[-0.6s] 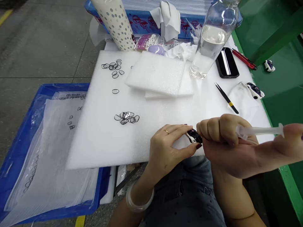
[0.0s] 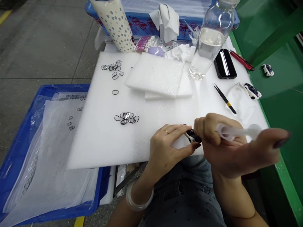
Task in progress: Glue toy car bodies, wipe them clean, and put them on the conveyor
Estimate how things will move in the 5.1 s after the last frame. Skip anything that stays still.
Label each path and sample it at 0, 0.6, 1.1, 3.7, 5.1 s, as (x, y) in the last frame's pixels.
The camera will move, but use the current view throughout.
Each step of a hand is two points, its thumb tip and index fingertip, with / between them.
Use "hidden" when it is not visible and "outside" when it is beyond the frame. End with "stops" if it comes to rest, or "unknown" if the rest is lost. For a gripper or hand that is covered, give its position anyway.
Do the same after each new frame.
clear glue syringe: (228, 132) (177, 68) stops
clear bottle with white cap: (210, 43) (210, 43) (210, 43) (268, 37) (221, 60)
white wiping cloth: (240, 102) (240, 102) (245, 102) outside (206, 145)
small black-rimmed clear window piece: hidden hidden hidden (133, 119) (177, 141)
left hand: (197, 142)/(192, 131) (167, 124)/(165, 104) (146, 90)/(135, 78) (129, 124)/(142, 125) (176, 142)/(179, 138)

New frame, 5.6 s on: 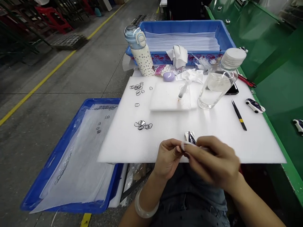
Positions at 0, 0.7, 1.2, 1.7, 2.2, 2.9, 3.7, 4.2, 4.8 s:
white wiping cloth: (188, 146) (241, 140) (209, 145) (207, 146) (207, 146) (213, 134) (226, 129) stops
black and white toy car: (191, 138) (191, 138) (192, 141) (192, 142) (194, 145) (194, 145) stops
small black-rimmed clear window piece: (180, 148) (189, 146) hidden hidden hidden hidden hidden hidden hidden
left hand: (184, 148)/(183, 145) (188, 146)/(190, 144) (193, 147)/(192, 140) (190, 146)/(192, 139) (194, 147)/(192, 136) (192, 147)/(192, 137) (192, 145)/(192, 137) stops
right hand: (194, 154)/(187, 149) (252, 126)/(249, 137) (201, 143)/(200, 143) (198, 143)/(198, 145) (207, 147)/(205, 145) (212, 145)/(207, 140) (200, 145)/(197, 144) stops

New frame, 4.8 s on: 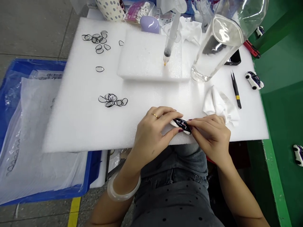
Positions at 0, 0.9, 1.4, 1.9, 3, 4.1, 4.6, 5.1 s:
clear glue syringe: (171, 36) (171, 36) (171, 36) (171, 36) (205, 68) (233, 116) (236, 121) hidden
black and white toy car: (181, 125) (182, 125) (281, 119) (285, 136) (285, 136) (285, 136) (285, 136) hidden
black and white toy car: (298, 154) (298, 154) (298, 154) outside (183, 129) (177, 123) (178, 122) (181, 127)
right hand: (193, 124)/(187, 123) (191, 132)/(187, 125) (284, 123)/(298, 115) outside (190, 69)/(183, 69) unknown

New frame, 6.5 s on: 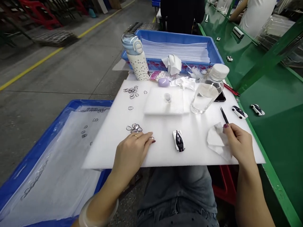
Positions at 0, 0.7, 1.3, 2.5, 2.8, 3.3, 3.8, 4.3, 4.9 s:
white wiping cloth: (219, 140) (195, 145) (218, 148) (193, 145) (192, 145) (193, 147) (195, 158) (222, 120) (222, 120)
black and white toy car: (178, 141) (178, 141) (178, 141) (177, 139) (178, 139) (177, 142) (177, 142) (196, 133) (280, 142)
small black-rimmed clear window piece: (151, 138) (166, 148) (171, 150) hidden hidden hidden hidden hidden hidden
left hand: (151, 138)/(152, 137) (166, 145)/(170, 144) (169, 150)/(171, 148) (177, 143)/(177, 135) (178, 145)/(177, 133) (179, 147)/(178, 134) (172, 142)/(177, 134) (168, 140)/(173, 135) (170, 144)/(175, 140)
right hand: (222, 126)/(223, 135) (183, 151)/(183, 153) (208, 140)/(211, 137) (183, 140)/(185, 143) (184, 140)/(186, 142) (187, 146)/(183, 142) (195, 148)/(188, 144) (199, 140)/(201, 126) (279, 143)/(288, 138)

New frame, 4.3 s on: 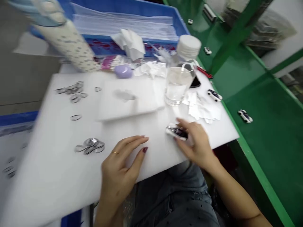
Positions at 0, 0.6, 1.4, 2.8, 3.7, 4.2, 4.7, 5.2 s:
clear glue syringe: (125, 95) (125, 95) (131, 104) (177, 125) (191, 134) (190, 136) (192, 139) (163, 92)
black and white toy car: (177, 132) (250, 117) (217, 48) (217, 48) hidden hidden hidden hidden
black and white toy car: (245, 116) (245, 116) (150, 145) (165, 152) (166, 148) (166, 149) (166, 148) (167, 154)
left hand: (145, 147)/(150, 140) (149, 150)/(154, 144) (156, 154)/(147, 141) (170, 155)/(165, 141) (173, 154)/(165, 141) (171, 150)/(165, 141) (172, 152)/(165, 140) (176, 161)/(166, 144)
right hand: (183, 136)/(182, 120) (249, 117)/(255, 111) (142, 96)/(141, 97) (158, 124)/(167, 133) (215, 116)/(192, 145) (208, 121)/(191, 146) (210, 125)/(191, 151) unknown

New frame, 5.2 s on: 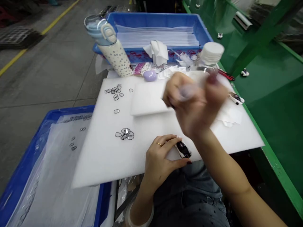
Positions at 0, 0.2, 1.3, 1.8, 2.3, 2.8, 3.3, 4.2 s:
clear glue syringe: (186, 92) (182, 92) (157, 90) stops
clear bottle with white cap: (207, 64) (207, 64) (207, 64) (207, 64) (207, 64) (201, 73) (204, 69) (209, 63)
white wiping cloth: (230, 115) (230, 115) hidden hidden (245, 143) (218, 36) (224, 36) (232, 36)
black and white toy car: (183, 149) (180, 148) (177, 139) stops
small black-rimmed clear window piece: hidden hidden hidden (130, 134) (151, 139) (152, 144) (153, 144) (150, 142)
left hand: (191, 157)/(182, 140) (183, 153)/(181, 137) (162, 146)/(163, 137) (130, 137)/(133, 135) (144, 143)/(151, 140) (150, 141)/(154, 141) (150, 142)/(154, 142) (152, 146)/(149, 142)
right hand: (167, 62)/(174, 106) (157, 77)/(162, 90) unknown

